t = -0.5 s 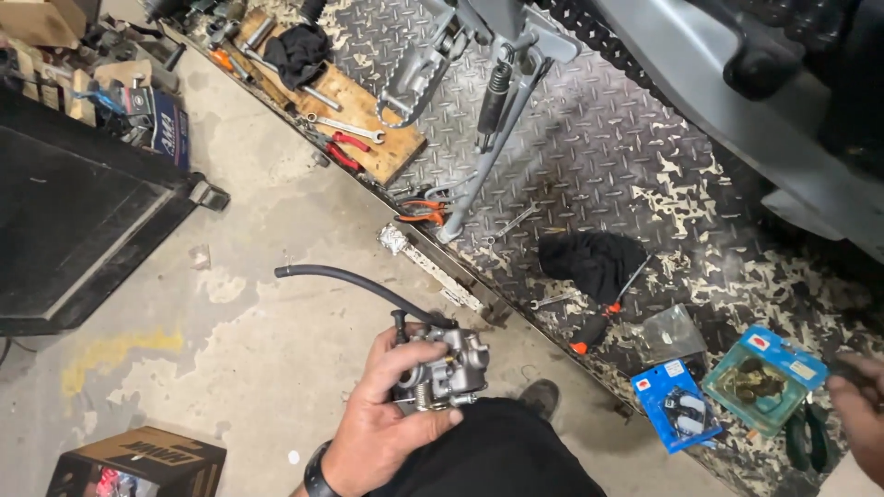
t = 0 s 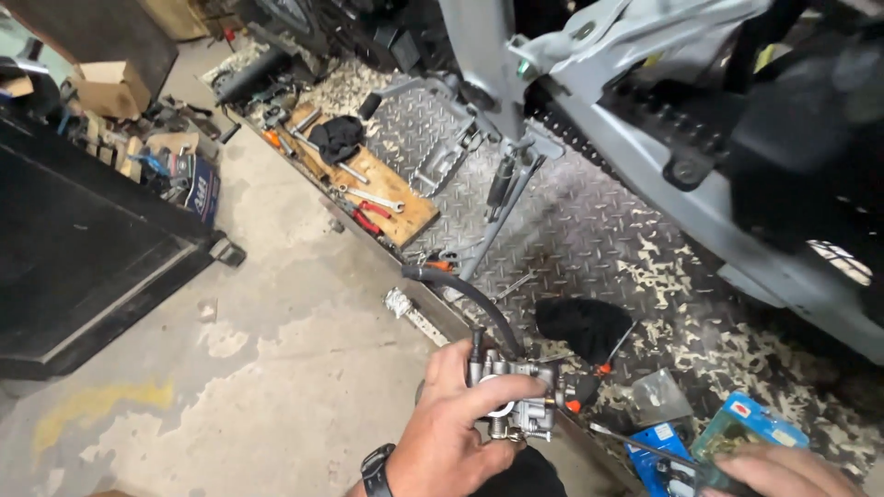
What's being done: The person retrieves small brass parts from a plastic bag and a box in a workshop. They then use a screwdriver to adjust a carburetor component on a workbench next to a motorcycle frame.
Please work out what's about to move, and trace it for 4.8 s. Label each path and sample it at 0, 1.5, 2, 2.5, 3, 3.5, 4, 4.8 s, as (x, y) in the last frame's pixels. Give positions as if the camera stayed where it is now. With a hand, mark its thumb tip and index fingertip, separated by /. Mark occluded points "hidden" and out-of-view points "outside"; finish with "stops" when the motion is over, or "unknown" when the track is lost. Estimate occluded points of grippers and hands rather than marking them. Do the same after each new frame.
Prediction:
silver carburetor with black hose: (514, 398) (555, 428) (558, 431) (559, 437) (560, 436) (563, 435) (558, 435) (549, 439)
green-handled screwdriver: (687, 465) (706, 473) (701, 474) (699, 477) (702, 477) (703, 481) (689, 492) outside
left hand: (502, 446)/(540, 386) (531, 482)/(591, 427) (530, 484)/(597, 432) (530, 483)/(572, 403) (537, 479)/(554, 435) (543, 477)/(554, 435) (533, 455)/(551, 437) (525, 461)/(542, 444)
right hand: outside/(710, 461) outside/(716, 460) outside/(693, 427) outside/(708, 464) outside/(699, 455) outside/(701, 448) outside/(690, 458) outside/(686, 463)

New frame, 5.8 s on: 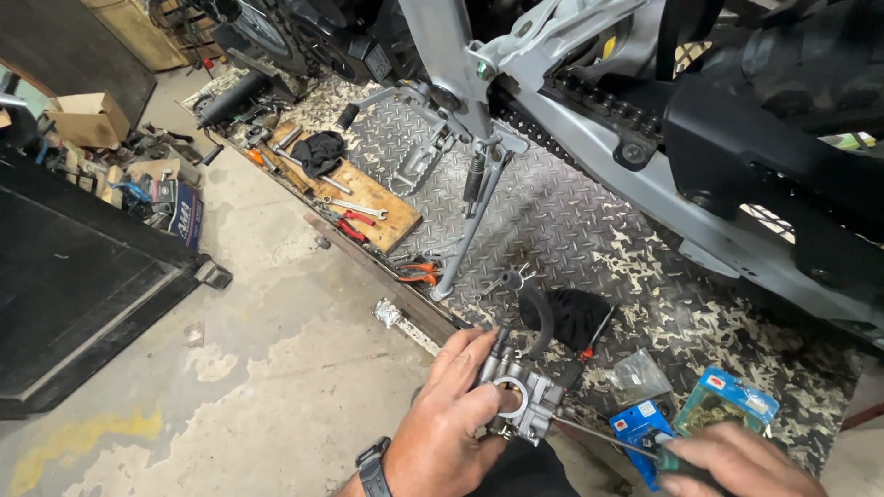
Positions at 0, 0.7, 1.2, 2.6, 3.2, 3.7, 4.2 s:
silver carburetor with black hose: (519, 399) (521, 396) (521, 395) (527, 387) (528, 388) (531, 387) (535, 389)
left hand: (496, 424)/(509, 401) (503, 423)/(512, 398) (495, 420)/(511, 397) (500, 414)/(516, 392) (498, 417)/(517, 392) (508, 405)/(522, 390) (509, 417)/(525, 394)
right hand: (658, 491)/(652, 440) (653, 485)/(655, 447) (663, 467)/(658, 456) (651, 490)/(656, 456) (655, 486)/(658, 442) (658, 480)/(652, 452) outside/(662, 459)

